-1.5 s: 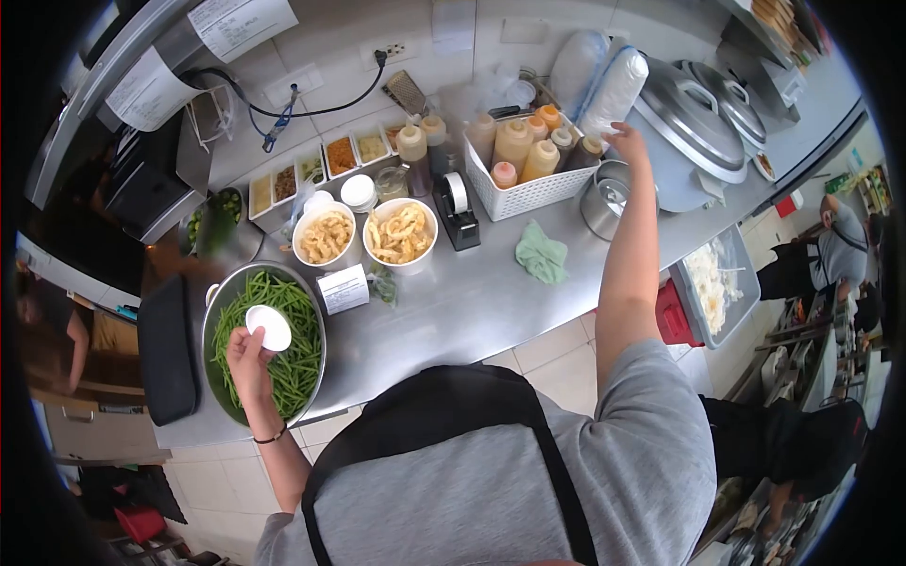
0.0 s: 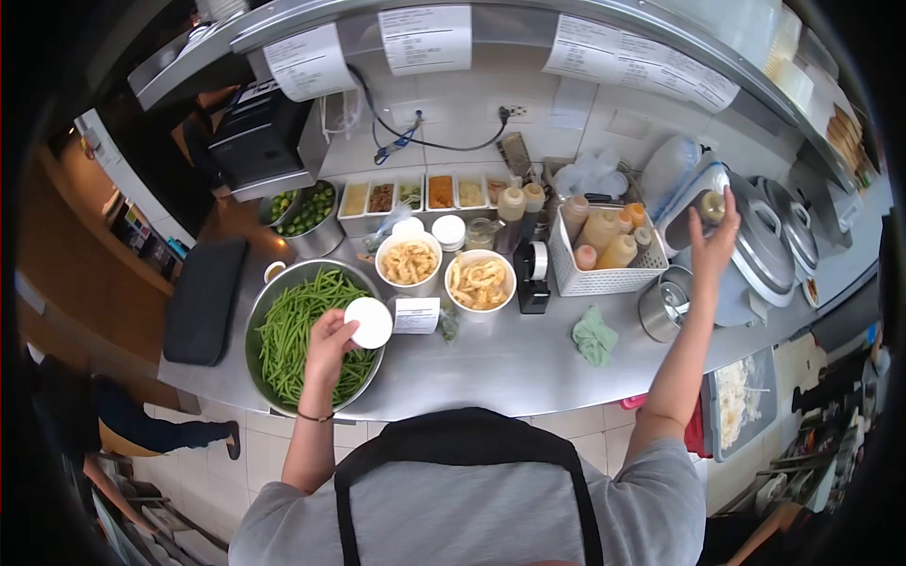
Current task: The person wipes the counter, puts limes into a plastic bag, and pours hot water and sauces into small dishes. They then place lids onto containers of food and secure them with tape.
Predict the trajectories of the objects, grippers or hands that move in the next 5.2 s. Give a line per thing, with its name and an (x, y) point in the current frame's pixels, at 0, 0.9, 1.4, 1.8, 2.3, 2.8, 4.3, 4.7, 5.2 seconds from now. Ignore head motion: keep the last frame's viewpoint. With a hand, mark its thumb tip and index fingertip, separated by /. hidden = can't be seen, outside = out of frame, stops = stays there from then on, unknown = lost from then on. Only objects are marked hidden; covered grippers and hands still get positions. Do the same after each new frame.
small white sauce dish: (368, 323) (390, 318) (384, 317) (394, 316) (390, 317) (379, 319) (414, 322) stops
dark sauce squeeze bottle: (697, 219) (559, 327) (593, 312) (572, 327) (692, 245) (664, 244) hidden (659, 255) (659, 254)
left hand: (354, 318)/(353, 314) (373, 321)/(383, 307) (367, 320)/(377, 306) (375, 318)/(386, 305) (369, 320)/(379, 305) (361, 322)/(370, 308) (401, 313)/(408, 301) stops
right hand: (695, 208)/(729, 188) (575, 311)/(606, 284) (615, 317)/(601, 313) (576, 316)/(602, 291) (698, 228)/(727, 219) (661, 233)/(686, 220) unknown

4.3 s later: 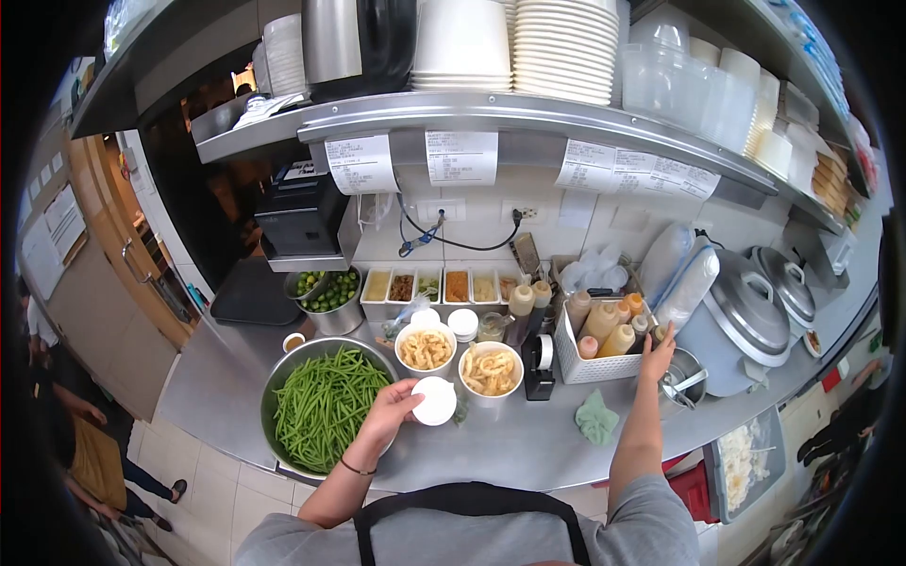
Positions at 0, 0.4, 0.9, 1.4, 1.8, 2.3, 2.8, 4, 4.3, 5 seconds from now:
small white sauce dish: (433, 400) (434, 400) (430, 400) (431, 401) (430, 401) (426, 401) (396, 384) (417, 330) (437, 330) (437, 320)
left hand: (422, 392)/(428, 382) (422, 392)/(427, 381) (420, 392)/(426, 382) (421, 392)/(428, 383) (421, 392)/(427, 384) (419, 391)/(424, 380) (386, 380)/(391, 371) (403, 331)/(408, 328) (426, 327)/(430, 323) (424, 321)/(428, 316)

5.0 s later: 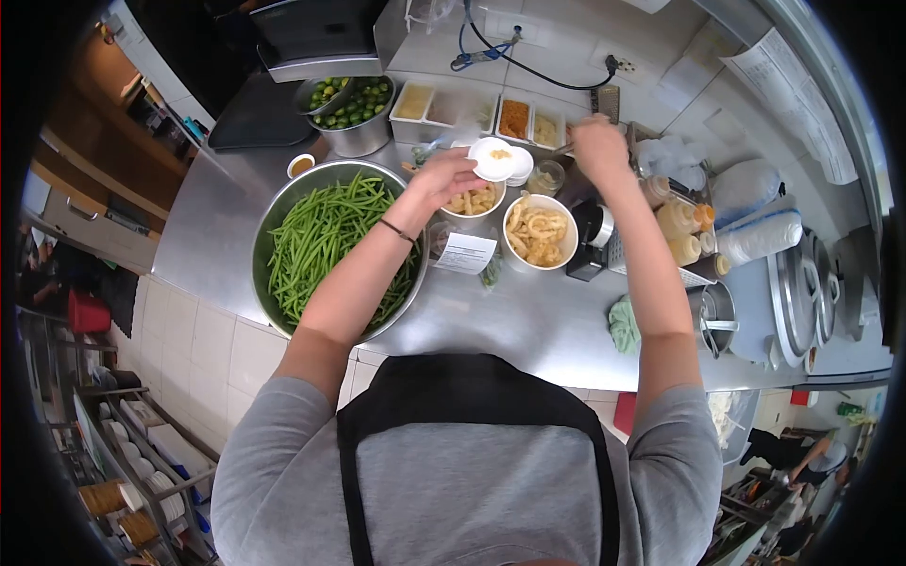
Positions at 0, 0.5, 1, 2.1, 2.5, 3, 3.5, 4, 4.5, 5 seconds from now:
small white sauce dish: (493, 158) (470, 155) (512, 166) (328, 212) (291, 246) (362, 230) (450, 233) (451, 225) hidden hidden
small metal spoon: (562, 149) (554, 153) (544, 158) hidden hidden hidden hidden hidden hidden hidden
stainless steel electric kettle: hidden hidden hidden hidden hidden (778, 6) (663, 268) (617, 278) stops
left hand: (476, 157)/(480, 150) (457, 153)/(460, 148) (495, 164)/(500, 158) (301, 223)/(315, 200) (267, 259)/(279, 233) (325, 233)/(345, 216) (406, 225)/(427, 214) (411, 217)/(431, 205) unknown
right hand: (579, 136)/(580, 132) (575, 146)/(576, 144) (579, 158)/(574, 145) unknown

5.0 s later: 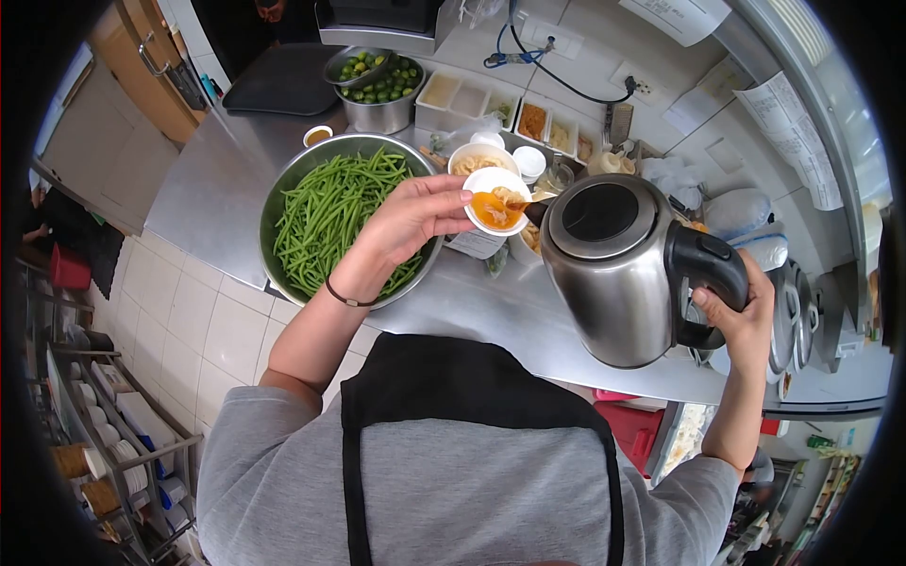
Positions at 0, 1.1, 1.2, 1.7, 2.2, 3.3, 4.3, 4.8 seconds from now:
small white sauce dish: hidden (403, 157) (369, 153) (174, 198) (242, 182) hidden hidden hidden
stainless steel electric kettle: (617, 269) (741, 87) (757, 29) hidden hidden outside hidden hidden
green cleaning cloth: (617, 326) (617, 326) (617, 326) (617, 326) (617, 326) (608, 313) (538, 301) (533, 301)

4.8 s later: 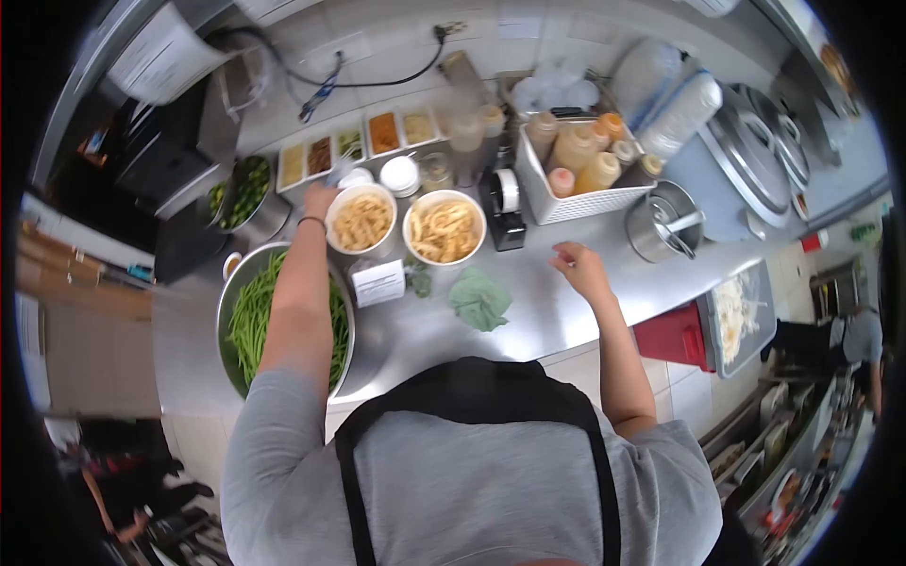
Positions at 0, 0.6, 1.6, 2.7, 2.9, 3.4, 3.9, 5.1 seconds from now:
small white sauce dish: hidden (330, 174) (398, 214) (414, 213) (390, 210) (201, 291) (226, 342) hidden
brown sauce squeeze bottle: (541, 134) (542, 132) (505, 150) (483, 192) (493, 177) (551, 103) (547, 114) (540, 134)
left hand: (342, 189)/(325, 189) (320, 167)/(314, 159) (364, 225)/(376, 210) (375, 221)/(391, 215) (348, 224)/(364, 209) (183, 311)/(189, 302) (212, 351)/(214, 349) (382, 164)/(379, 163)
right hand: (552, 259)/(557, 246) (564, 109)/(572, 92) (488, 174)/(509, 119) (497, 212)/(471, 165) (479, 204)/(484, 150) (543, 75)/(561, 60) (532, 98)/(560, 76) (569, 148)/(587, 117)

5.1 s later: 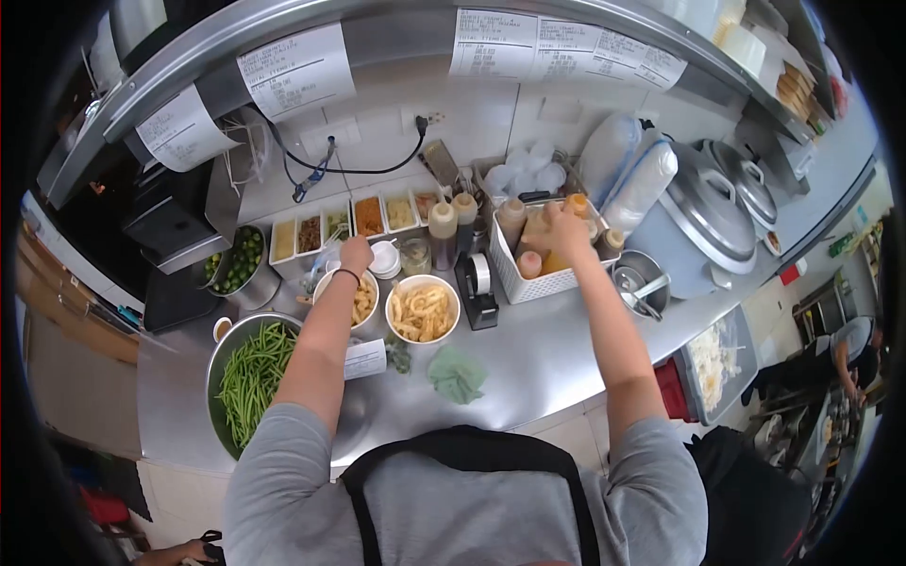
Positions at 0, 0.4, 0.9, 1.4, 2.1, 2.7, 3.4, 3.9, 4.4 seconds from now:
green cleaning cloth: (456, 375) (456, 375) (456, 375) (456, 375) (456, 375) (456, 375) (456, 375) (457, 384) (428, 408)
small white sauce dish: (381, 256) (369, 244) (414, 271) (424, 286) (411, 274) (187, 342) (193, 427) (204, 419) hidden
large tan sauce squeeze bottle: (542, 229) (553, 219) (502, 221) (514, 226) (512, 217) (534, 222) (533, 241) (539, 231) (539, 231)
left hand: (367, 246)/(363, 245) (353, 239)/(351, 230) (389, 275)/(399, 266) (400, 289)/(409, 282) (386, 279)/(397, 272) (176, 355)/(180, 347) (190, 434)/(192, 432) (175, 421)/(177, 422) (168, 340)/(172, 337)
right hand: (535, 232)/(552, 202) (564, 208)/(587, 174) (518, 246)/(512, 194) (508, 251)/(456, 241) (528, 235)/(497, 203) (522, 238)/(561, 192) (479, 238)/(484, 215) (459, 383)/(453, 379) (438, 421)/(418, 413)

